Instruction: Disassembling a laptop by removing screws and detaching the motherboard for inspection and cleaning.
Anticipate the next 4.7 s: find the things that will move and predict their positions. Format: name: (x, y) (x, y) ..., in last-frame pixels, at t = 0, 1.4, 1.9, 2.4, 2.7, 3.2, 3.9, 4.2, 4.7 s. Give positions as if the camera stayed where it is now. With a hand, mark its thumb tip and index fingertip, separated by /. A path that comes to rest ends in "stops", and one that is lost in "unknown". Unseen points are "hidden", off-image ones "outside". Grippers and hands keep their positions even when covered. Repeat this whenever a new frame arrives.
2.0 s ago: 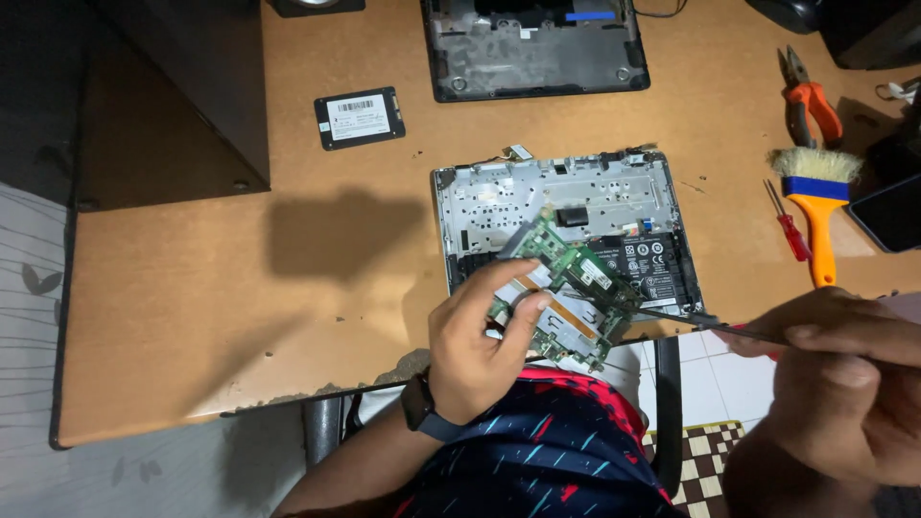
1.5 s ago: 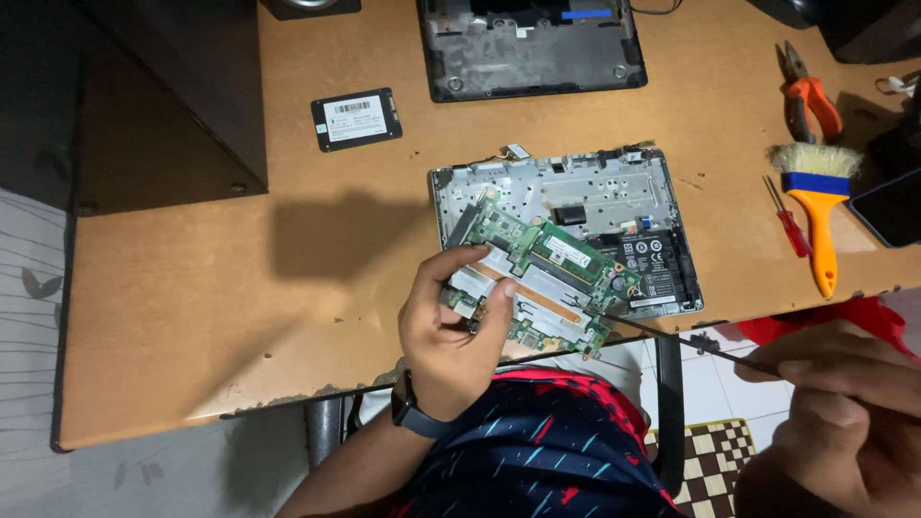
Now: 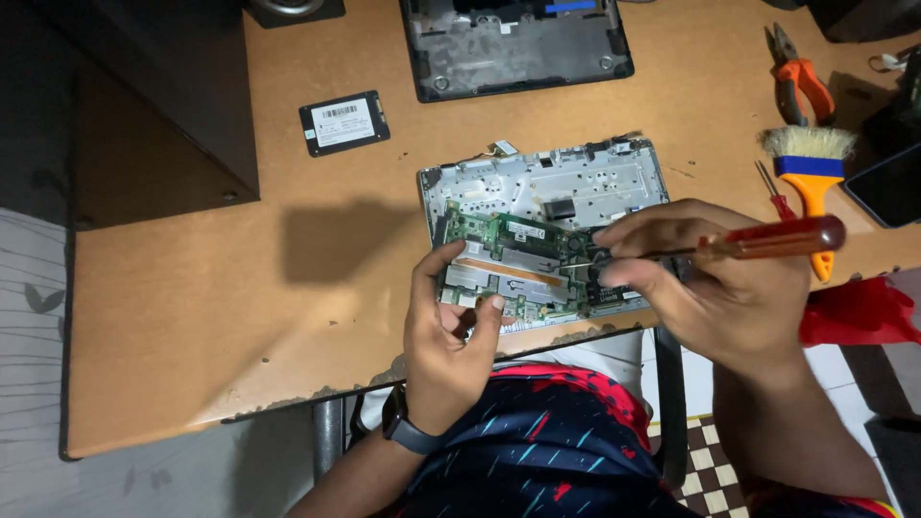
green laptop motherboard: (514, 269) (520, 280) (538, 283) stops
long red-handled screwdriver: (669, 255) (632, 222) (632, 218) (634, 212) (637, 207) (632, 213) (623, 206) (755, 186) (888, 227)
left hand: (495, 300)/(464, 250) (477, 297)/(449, 235) (573, 300)/(562, 263) (595, 244)/(585, 242) (601, 250)/(594, 240) (610, 234)/(605, 244) (602, 233)/(599, 225) (534, 161)/(552, 145) (666, 143)/(680, 168)
right hand: (601, 276)/(631, 283) (577, 252)/(593, 247) (572, 237)/(605, 239) (573, 239)/(594, 239) (602, 247)/(610, 193) (594, 227)/(616, 210) (593, 220)/(606, 209) (836, 170)/(830, 166) outside

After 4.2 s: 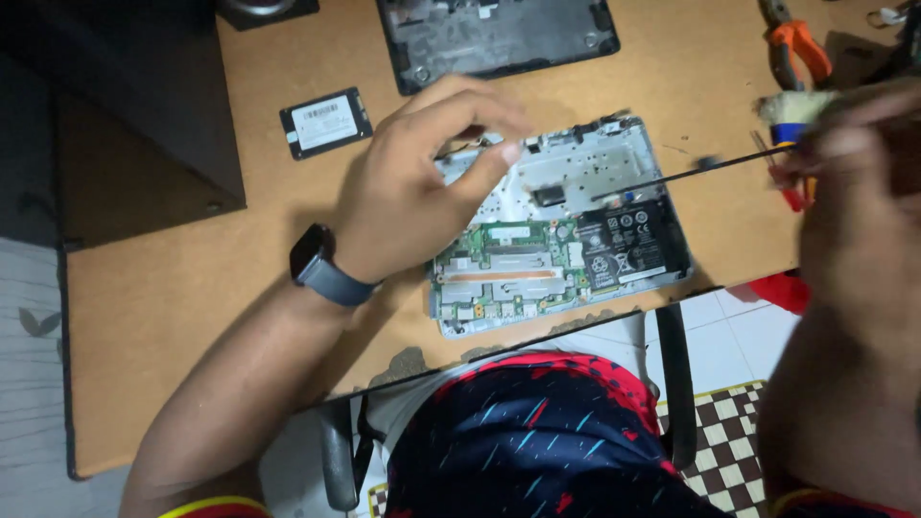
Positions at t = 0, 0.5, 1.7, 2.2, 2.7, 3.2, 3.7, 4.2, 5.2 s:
green laptop motherboard: (507, 270) (507, 270) (507, 270) (507, 270) (513, 252) (509, 256) (505, 260) stops
long red-handled screwdriver: (748, 158) (893, 191) (792, 263) (769, 322) (720, 303) (677, 208) (666, 199) (663, 197) (666, 215)
left hand: (511, 149)/(529, 130) (658, 119)/(673, 144) (613, 266)/(608, 257) (566, 301)/(568, 288) (561, 286)/(578, 272) (561, 280)/(575, 283) (543, 281)/(581, 268) (538, 282)/(579, 265) (583, 280)/(586, 268)
right hand: (832, 136)/(825, 132) outside outside/(874, 257) (870, 314)/(832, 328) (700, 307)/(727, 305) (629, 233)/(648, 223) (629, 217)/(654, 229) (626, 214)/(641, 219) (605, 244)/(649, 225)

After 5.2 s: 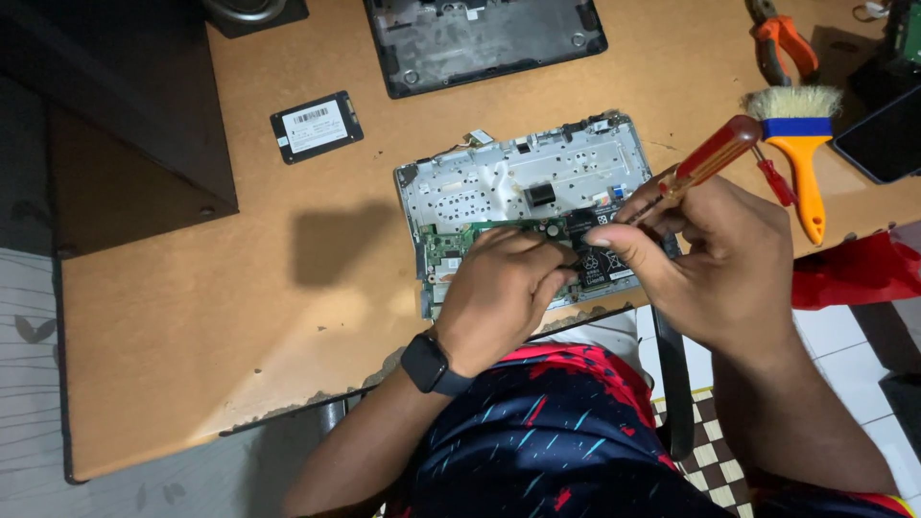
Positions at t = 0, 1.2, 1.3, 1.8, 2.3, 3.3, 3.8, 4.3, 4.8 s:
green laptop motherboard: (492, 259) (495, 253) (490, 257) (493, 258) (493, 263) (504, 280) stops
long red-handled screwdriver: (648, 209) (649, 221) (644, 215) (640, 207) (633, 224) (794, 189) (703, 133) (690, 133) (580, 258)
left hand: (570, 276)/(574, 264) (569, 261)/(581, 273) (564, 253)/(580, 272) (576, 256)/(583, 278) (567, 265)/(575, 283) (492, 299)/(504, 283) (470, 301)/(479, 287) (459, 297)/(471, 284) (562, 290)/(558, 267)
right hand: (588, 239)/(631, 219) (596, 248)/(615, 226) (621, 237)/(610, 215) (619, 243)/(633, 233) (612, 239)/(607, 228) (782, 149)/(774, 164) (684, 134)/(690, 129) (679, 137)/(695, 145) (573, 297)/(583, 277)

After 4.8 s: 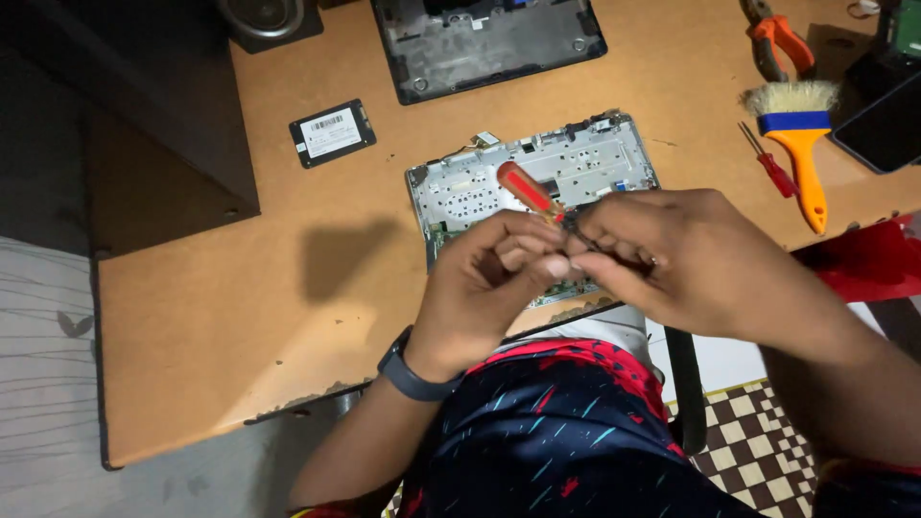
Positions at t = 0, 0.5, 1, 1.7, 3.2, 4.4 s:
long red-handled screwdriver: (583, 237) (547, 252) (750, 221) (753, 242) (545, 190) (521, 201)
green RAM stick with white label: (510, 227) (510, 227) (510, 227) (510, 227) (503, 228) (488, 229)
left hand: (566, 266)/(561, 244) (531, 266)/(520, 249) (527, 276)/(528, 266) (538, 287)/(532, 275) (481, 277)/(496, 268) (503, 279)/(499, 276)
right hand: (576, 275)/(586, 256) (547, 278)/(550, 259) (791, 212)/(752, 200) (795, 237)/(749, 225) (526, 203)/(523, 215) (499, 222)/(516, 227)

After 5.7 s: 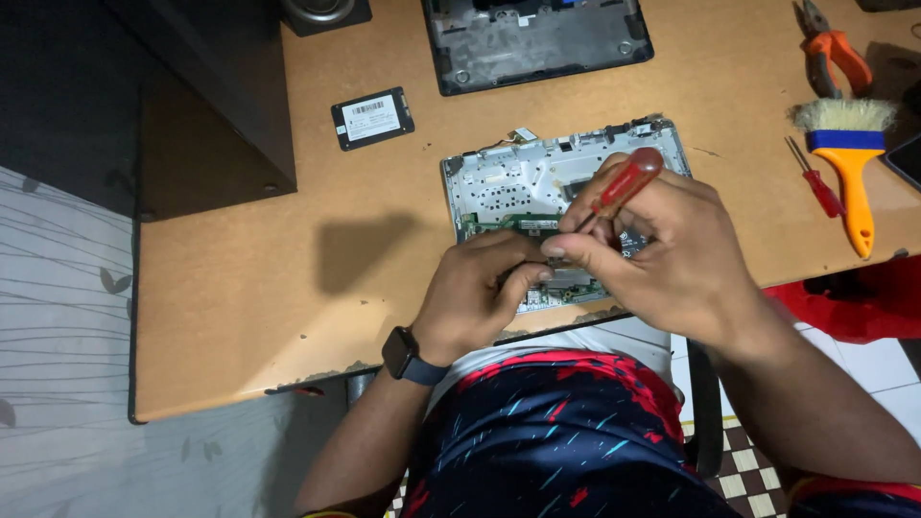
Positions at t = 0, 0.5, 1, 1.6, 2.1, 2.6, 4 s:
green laptop motherboard: (535, 263) (534, 262) (540, 263) (542, 265) (543, 261) (542, 259) (588, 286)
long red-handled screwdriver: (587, 223) (577, 220) (582, 218) (632, 202) (693, 276) (649, 278) (699, 255)
green RAM stick with white label: (538, 224) (534, 225) (539, 227) (549, 229) (548, 227) (547, 225) (582, 240)
left hand: (543, 266)/(550, 270) (541, 263)/(546, 277) (466, 253)/(468, 233) (487, 272)/(470, 230) (471, 265)/(457, 224) (471, 279)/(467, 247) (512, 288)/(524, 251)
right hand: (547, 247)/(565, 229) (555, 237)/(559, 223) (563, 229)/(561, 220) (606, 217)/(605, 205) (695, 255)/(673, 236) (643, 263)/(618, 247) (687, 268)/(675, 254)

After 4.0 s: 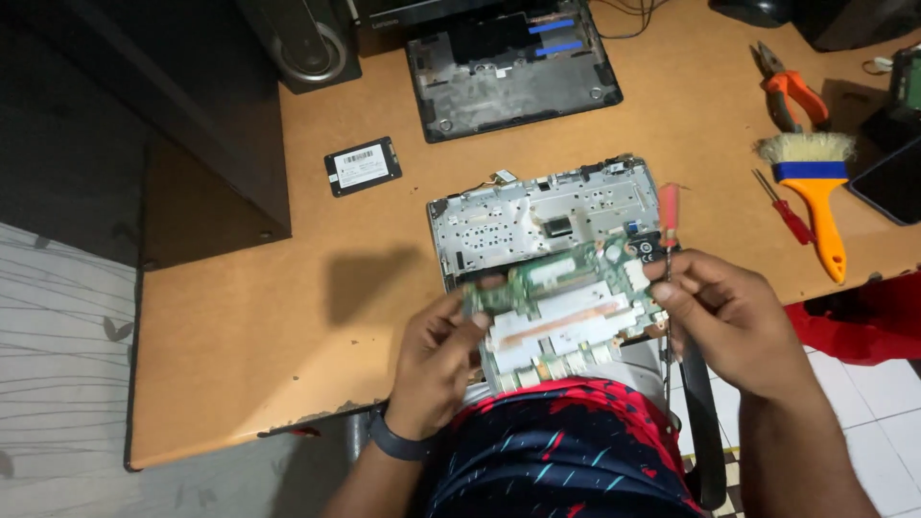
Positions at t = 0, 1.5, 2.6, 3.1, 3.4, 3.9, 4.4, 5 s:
green laptop motherboard: (561, 314) (527, 343) (559, 346) (573, 363) (573, 364) (568, 363) stops
long red-handled screwdriver: (669, 281) (717, 181) (716, 193) stops
green RAM stick with white label: (553, 270) (530, 310) (566, 317) (581, 338) stops
left hand: (488, 318)/(499, 282) (494, 326)/(489, 319) (533, 330)/(519, 316) (543, 345)/(533, 335) (542, 347)/(533, 334) (535, 342)/(529, 338) (536, 341)/(538, 331) (536, 339)/(535, 332)
right hand: (658, 293)/(646, 280) (694, 147)/(721, 171) (620, 309)/(611, 296) (632, 323)/(617, 310) (637, 326)/(625, 309) (629, 324)/(613, 308) (614, 328)/(606, 323) (611, 325)/(610, 328)

